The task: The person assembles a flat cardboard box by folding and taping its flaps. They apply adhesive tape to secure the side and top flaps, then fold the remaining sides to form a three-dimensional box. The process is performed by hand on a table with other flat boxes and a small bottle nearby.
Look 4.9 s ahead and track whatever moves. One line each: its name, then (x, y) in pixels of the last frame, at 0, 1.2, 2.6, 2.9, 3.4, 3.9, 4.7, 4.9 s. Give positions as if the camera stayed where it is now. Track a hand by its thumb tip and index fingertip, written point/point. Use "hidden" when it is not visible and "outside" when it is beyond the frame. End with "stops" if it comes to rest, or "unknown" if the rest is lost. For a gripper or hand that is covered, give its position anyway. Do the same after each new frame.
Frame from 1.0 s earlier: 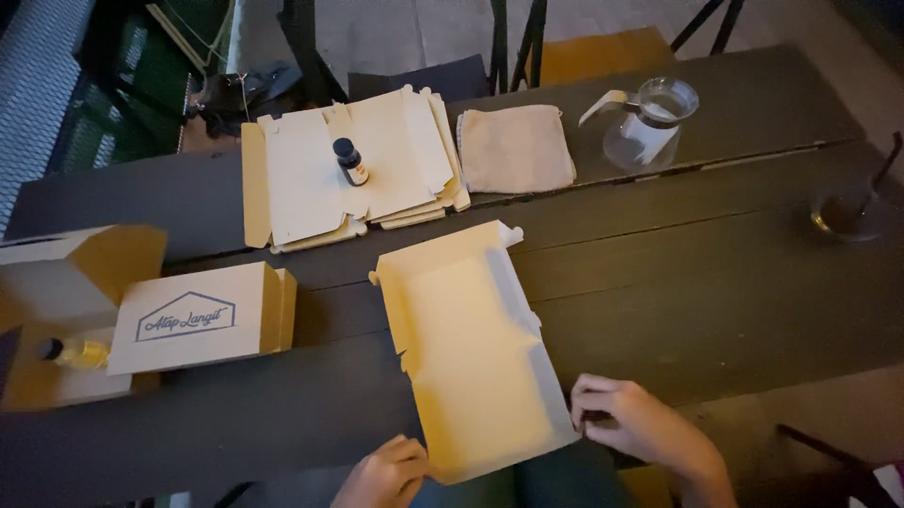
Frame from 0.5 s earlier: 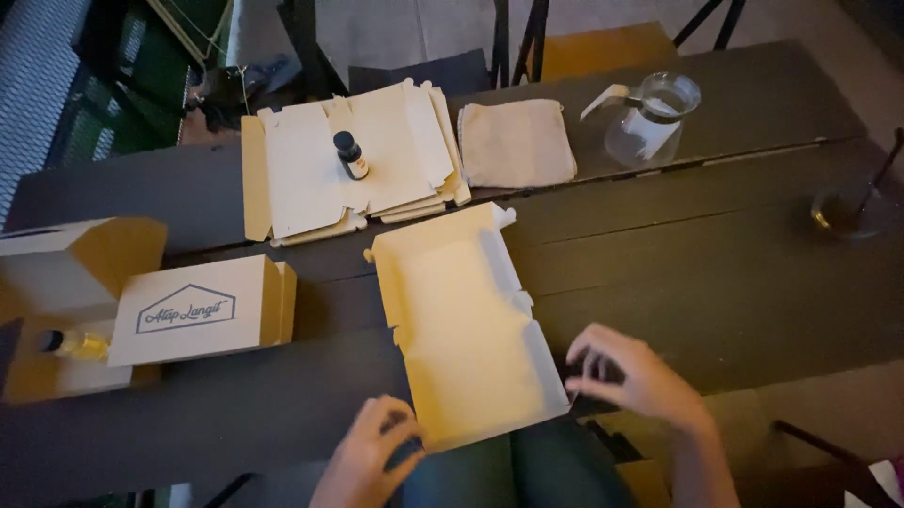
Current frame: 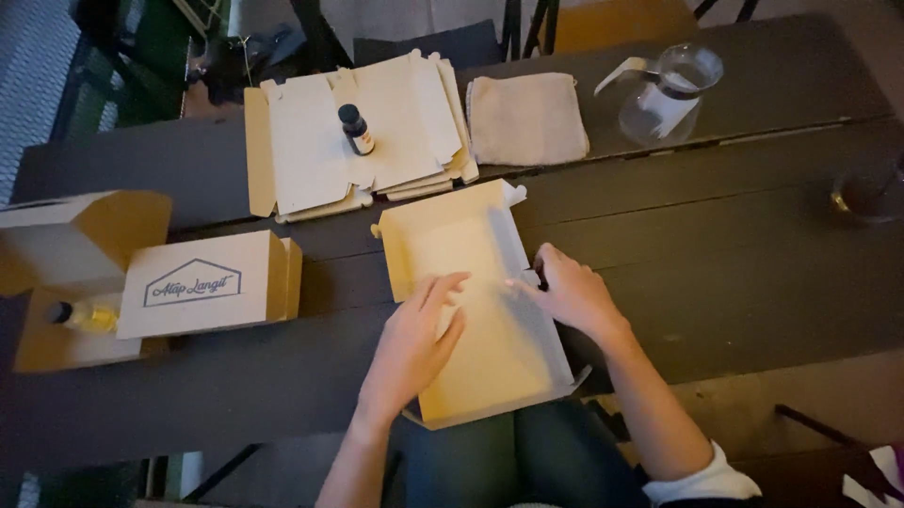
unfolded brown cardboard box blank: (477, 303) (446, 197) (466, 200) (513, 287) (489, 251) (477, 317) stops
left hand: (458, 316)/(471, 274) (354, 142)/(337, 101) (269, 135)/(216, 108) (477, 200)/(445, 125) (399, 169)/(369, 196) (396, 227)/(371, 184) (408, 228)/(398, 216) (409, 229)/(403, 221)
right hand: (515, 286)/(534, 270) (509, 204)/(501, 103) (576, 102)/(558, 49) (549, 160)/(540, 132) (618, 152)/(580, 126) (522, 201)/(513, 185) (533, 230)/(531, 179) (525, 239)/(512, 192)

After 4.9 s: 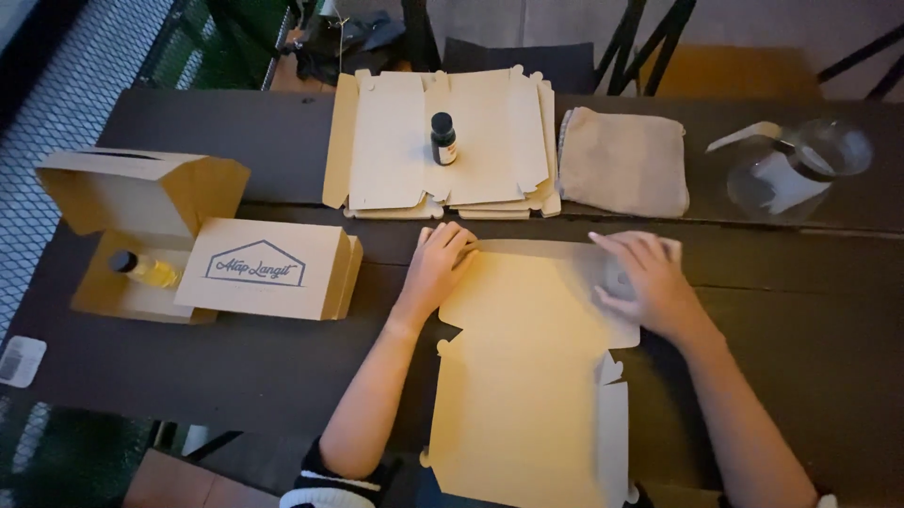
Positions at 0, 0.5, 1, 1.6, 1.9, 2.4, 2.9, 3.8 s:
left hand: (477, 255)/(473, 245) (466, 262)/(471, 259) (503, 296)/(497, 276) (513, 298)/(515, 270) (517, 297)/(519, 265) (498, 296)/(509, 273) (475, 287)/(489, 273) (466, 291)/(486, 258)
right hand: (597, 293)/(596, 242) (591, 293)/(575, 277) (567, 299)/(564, 283) (543, 298)/(521, 268) (547, 297)/(527, 268) (582, 302)/(561, 270) (568, 313)/(553, 271) (501, 302)/(483, 263)

